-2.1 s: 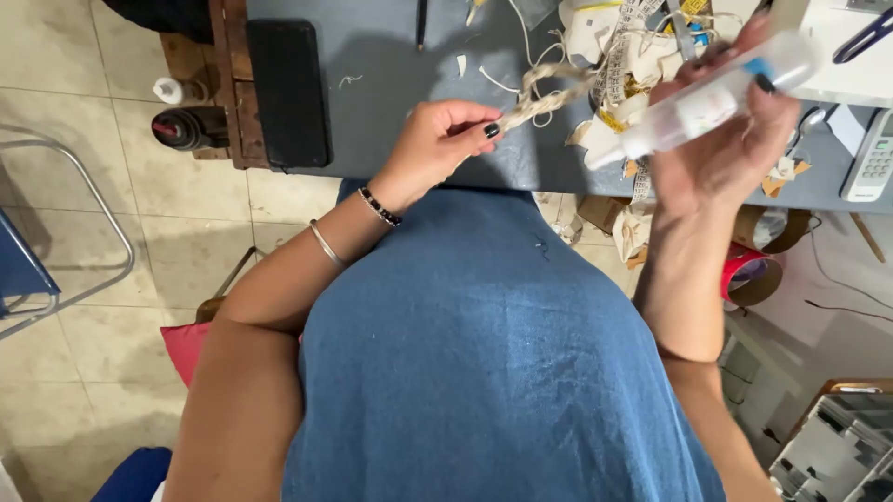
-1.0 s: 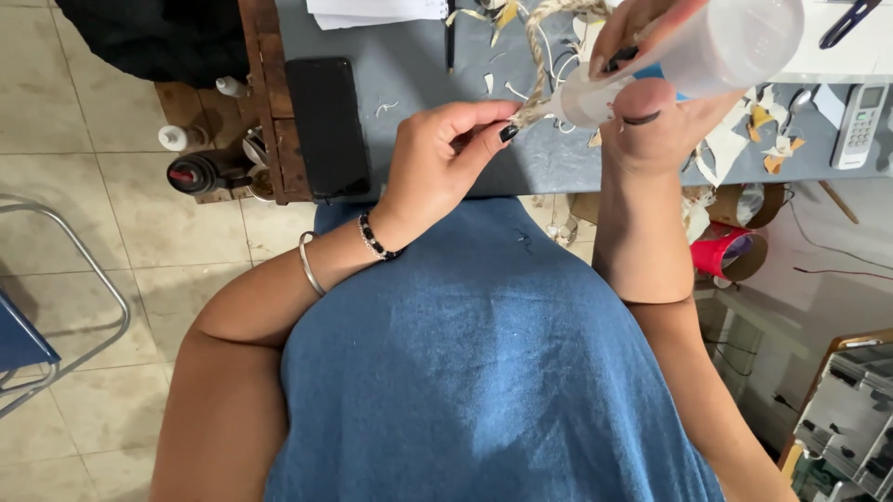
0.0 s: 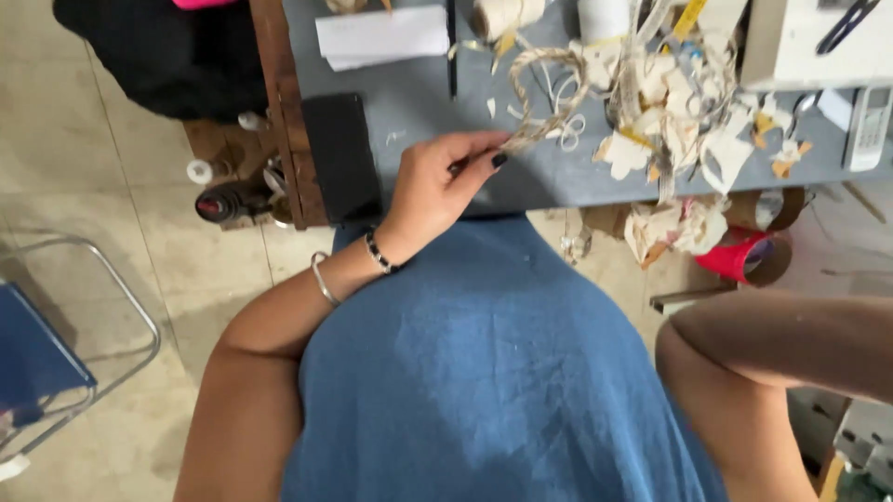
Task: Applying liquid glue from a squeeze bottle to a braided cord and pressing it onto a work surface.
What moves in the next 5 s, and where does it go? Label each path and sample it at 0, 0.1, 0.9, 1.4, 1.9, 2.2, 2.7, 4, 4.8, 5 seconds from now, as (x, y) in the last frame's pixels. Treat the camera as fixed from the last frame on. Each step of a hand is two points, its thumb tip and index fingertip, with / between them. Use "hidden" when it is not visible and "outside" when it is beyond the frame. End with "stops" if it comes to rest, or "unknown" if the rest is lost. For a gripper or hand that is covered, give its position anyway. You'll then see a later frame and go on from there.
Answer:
translucent glue squeeze bottle: (787, 244) (795, 252) (750, 203) (706, 155) (659, 141) (655, 132) (618, 157) (525, 223) (544, 218) (548, 218)
beige braided cord: (530, 131) (534, 140) (524, 154) (533, 158) (527, 153) (529, 153) (522, 138) (496, 181) (496, 176) (502, 175)
left hand: (497, 153)/(504, 134) (500, 158)/(507, 140) (491, 170)/(505, 151) (501, 174)/(513, 155) (497, 169)/(509, 154) (498, 167)/(512, 152) (492, 156)/(503, 135) (478, 177)/(488, 176) (486, 172)/(492, 170) (496, 178)/(505, 170)
right hand: outside/(653, 467) (687, 473)/(638, 393) (651, 130)/(670, 138) (698, 211)/(714, 113) (623, 215)/(618, 123) (619, 183)/(628, 115) (574, 170)/(574, 151) (527, 237)/(507, 178) (528, 207)/(502, 179) (526, 207)/(503, 179)

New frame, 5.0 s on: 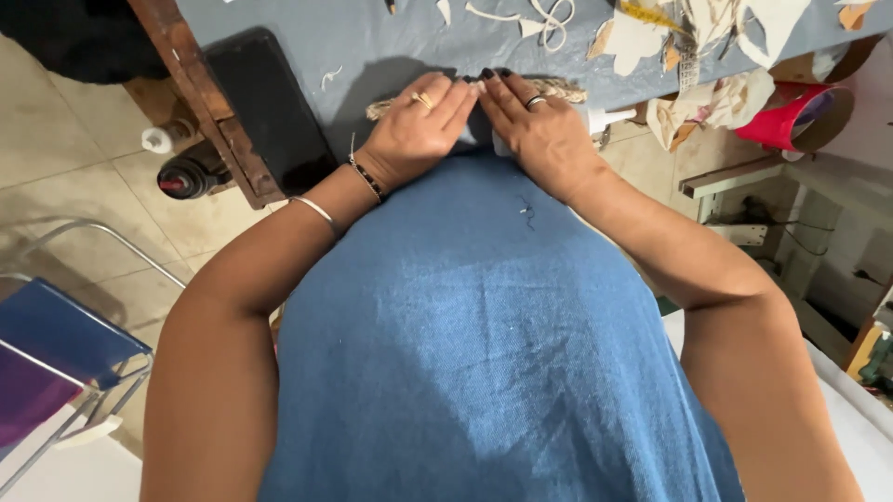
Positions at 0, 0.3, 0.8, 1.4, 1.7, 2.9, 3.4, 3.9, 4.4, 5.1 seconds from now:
translucent glue squeeze bottle: (541, 131) (535, 131) (610, 71) (527, 54) (516, 60) (545, 87) (538, 90) (534, 89) (531, 92) (523, 85)
left hand: (466, 97)/(475, 85) (465, 104)/(474, 88) (456, 106)/(472, 92) (456, 113)/(469, 98) (448, 115)/(462, 99) stops
right hand: (514, 121)/(480, 91) (499, 129)/(478, 90) (578, 68)/(601, 27) (475, 63)/(528, 31) (467, 73)/(517, 40) (505, 102)/(564, 58) (500, 108)/(553, 56) (494, 115)/(530, 64) (502, 109)/(534, 64) (487, 107)/(521, 59)

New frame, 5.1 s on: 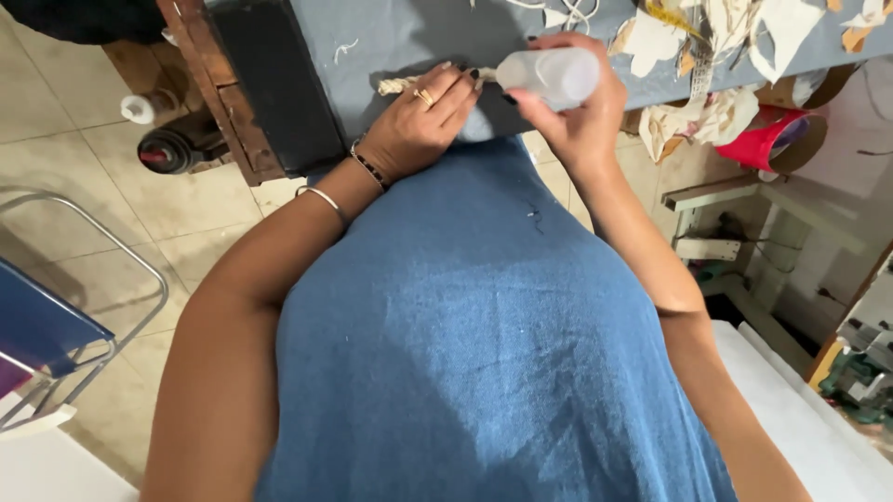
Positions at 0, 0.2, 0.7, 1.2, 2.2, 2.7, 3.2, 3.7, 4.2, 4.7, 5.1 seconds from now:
translucent glue squeeze bottle: (550, 75) (541, 80) (544, 81) (549, 83) hidden hidden (539, 36) (533, 41) (539, 45) (547, 51) (556, 57)
right hand: (511, 95)/(550, 49) (501, 98)/(541, 51) (500, 100)/(536, 51) (509, 95)/(528, 51) unknown

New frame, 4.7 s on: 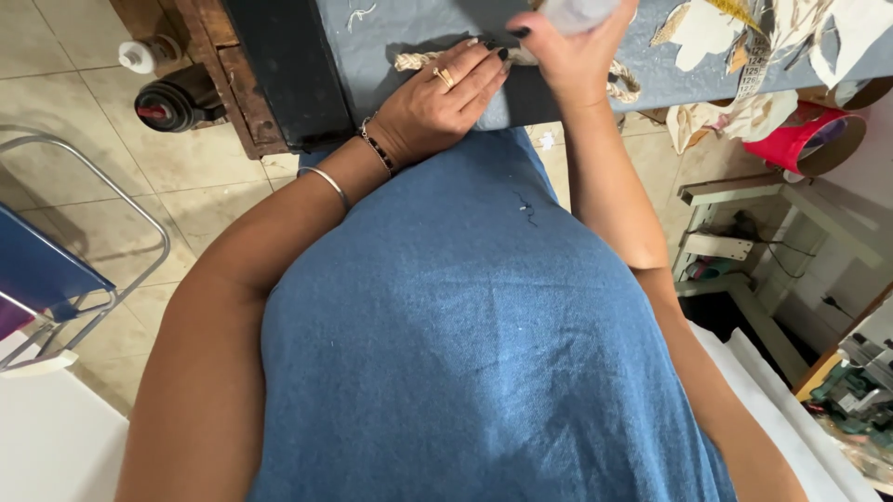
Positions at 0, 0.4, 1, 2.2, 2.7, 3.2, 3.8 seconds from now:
translucent glue squeeze bottle: (591, 34) (602, 45) (591, 72) (598, 66) (576, 67) (589, 51) (584, 58)

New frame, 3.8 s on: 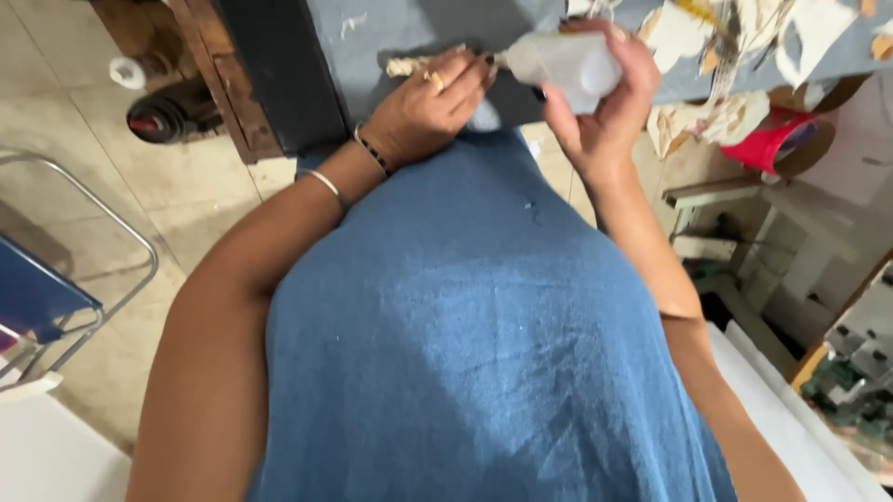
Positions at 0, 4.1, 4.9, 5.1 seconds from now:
translucent glue squeeze bottle: (562, 66) (552, 33) (573, 47) (622, 58)
right hand: (543, 92)/(608, 44) (533, 26)/outside (548, 70)/(576, 24) (593, 83)/(652, 18)

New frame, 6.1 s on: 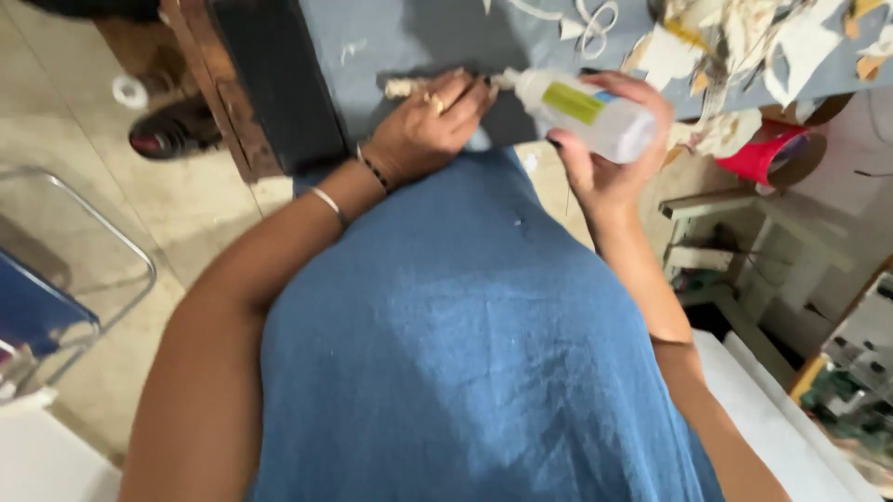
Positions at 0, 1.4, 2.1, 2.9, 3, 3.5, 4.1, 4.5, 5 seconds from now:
translucent glue squeeze bottle: (583, 112) (565, 80) (560, 62) (581, 54) (559, 59) (614, 62) (582, 37) stops
beige braided cord: (500, 82) (496, 71) (492, 78) (503, 74) (496, 77) (505, 74) (492, 62) stops
left hand: (476, 104)/(487, 85) (476, 106)/(492, 86) (473, 96)/(474, 101) (476, 95)/(472, 104) (475, 96)/(473, 103) (457, 76)/(472, 86) (462, 59)/(480, 41) (473, 76)/(482, 54) (475, 70)/(487, 48)
right hand: (548, 120)/(602, 75) (548, 97)/(591, 59) (527, 87)/(562, 37) (542, 68)/(586, 40) (526, 69)/(562, 41) (597, 74)/(625, 31) (552, 56)/(595, 22) (548, 57)/(585, 16) (552, 50)/(580, 19)

